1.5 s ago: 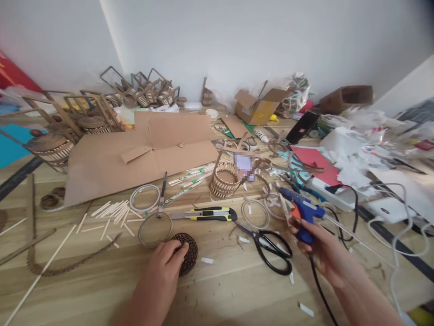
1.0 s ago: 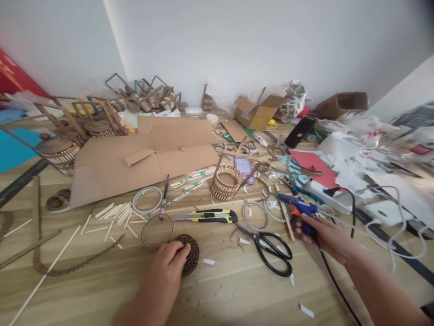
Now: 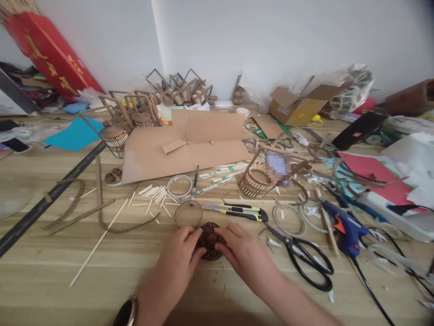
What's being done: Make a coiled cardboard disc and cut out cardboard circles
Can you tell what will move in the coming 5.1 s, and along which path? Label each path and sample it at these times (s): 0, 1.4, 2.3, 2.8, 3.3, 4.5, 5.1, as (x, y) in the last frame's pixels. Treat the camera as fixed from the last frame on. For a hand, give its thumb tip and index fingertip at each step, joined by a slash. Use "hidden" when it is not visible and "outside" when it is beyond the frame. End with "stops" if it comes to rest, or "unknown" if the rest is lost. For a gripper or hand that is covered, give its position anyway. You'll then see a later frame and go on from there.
left hand: (196, 245)/(203, 231) (201, 254)/(207, 234) (199, 248)/(203, 241) (209, 238)/(209, 226) (217, 234)/(221, 238) (214, 235)/(218, 236) (217, 238)/(220, 239)
right hand: (221, 243)/(213, 236) (215, 242)/(208, 245) (228, 235)/(223, 237) (231, 221)/(225, 221) (226, 216)/(227, 237) (219, 225)/(216, 239) (220, 225)/(215, 236)

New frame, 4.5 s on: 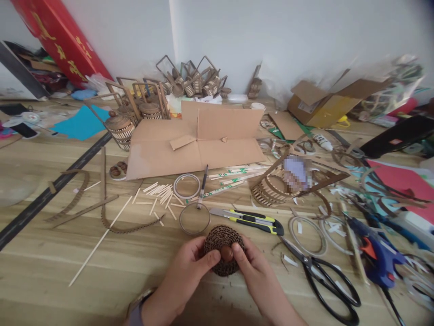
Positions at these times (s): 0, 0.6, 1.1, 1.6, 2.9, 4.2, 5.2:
coiled cardboard disc with knob: (224, 250) (224, 251) (222, 247) (224, 254) (224, 261) (224, 251) (218, 242)
left hand: (225, 252)/(227, 249) (229, 256)/(230, 253) (224, 255)/(227, 250) (221, 251)/(228, 252) (223, 255)/(224, 260) (222, 256)/(225, 250) (219, 250)/(218, 238)
right hand: (231, 240)/(225, 252) (232, 241)/(225, 249) (230, 249)/(221, 247) (232, 248)/(223, 246) (230, 248)/(224, 262) (236, 249)/(225, 248) (230, 252)/(224, 253)

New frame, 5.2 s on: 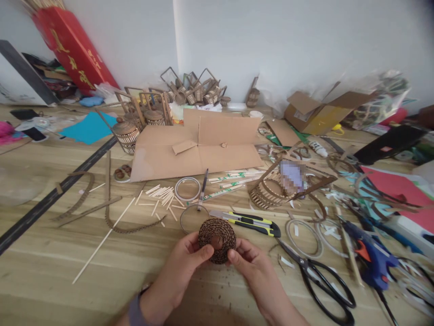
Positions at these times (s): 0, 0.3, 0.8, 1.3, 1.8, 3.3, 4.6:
coiled cardboard disc with knob: (217, 241) (220, 249) (220, 249) (220, 250) (220, 251) (220, 258) (220, 257)
left hand: (218, 248)/(218, 238) (219, 247)/(224, 250) (221, 252)/(224, 250) (222, 253)/(222, 251) (223, 256)/(222, 254) (216, 240)/(217, 255) (222, 248)/(221, 264)
right hand: (228, 249)/(223, 253) (230, 250)/(221, 253) (230, 249)/(220, 248) (228, 252)/(217, 249) (229, 252)/(220, 248) (228, 248)/(221, 266) (227, 250)/(224, 270)

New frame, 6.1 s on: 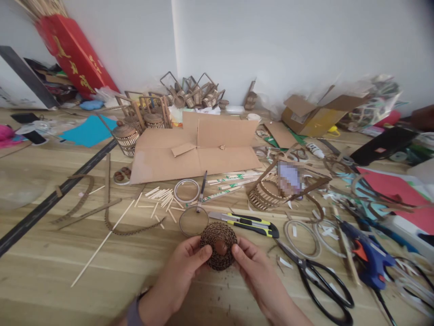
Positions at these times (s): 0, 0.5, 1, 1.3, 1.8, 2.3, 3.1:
coiled cardboard disc with knob: (219, 245) (219, 245) (220, 245) (218, 253) (219, 260) (221, 259) (272, 216)
left hand: (216, 247)/(221, 244) (215, 247)/(219, 241) (214, 244)/(219, 247) (210, 238)/(217, 247) (214, 242)/(221, 255) (212, 241)/(217, 244) (264, 209)/(264, 202)
right hand: (230, 245)/(219, 244) (229, 246)/(217, 247) (231, 244)/(221, 249) (230, 248)/(220, 261) (231, 246)/(222, 259) (233, 243)/(226, 259) (250, 231)/(234, 239)

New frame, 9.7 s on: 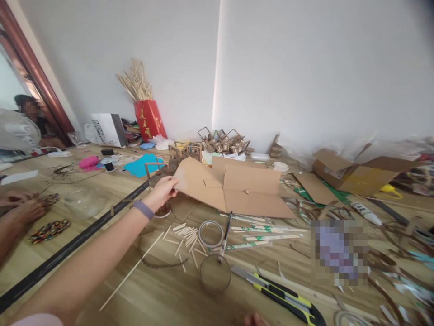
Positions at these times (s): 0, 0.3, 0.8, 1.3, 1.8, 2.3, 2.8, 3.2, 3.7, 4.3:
large flattened cardboard box: (224, 187) (225, 187) (224, 188) (223, 192) (223, 197) stops
thin cardboard ring: (216, 273) (216, 273) (216, 273) (216, 273) (214, 269) (274, 267) (286, 240) stops
white tape roll: (211, 234) (211, 234) (211, 234) (211, 234) (211, 234) (211, 234) (212, 237) (214, 245) outside outside
small cardboard scrap sheet: (184, 206) (184, 206) (184, 214) (184, 223) (169, 255) outside outside outside (226, 325) (226, 318)
left hand: (181, 178)/(181, 177) (193, 171)/(193, 169) (203, 202)/(204, 197) (203, 215)/(205, 209) (198, 237)/(187, 247) (226, 304)/(224, 299) (205, 245)/(206, 248) (207, 249)/(206, 255) outside outside/(219, 297)

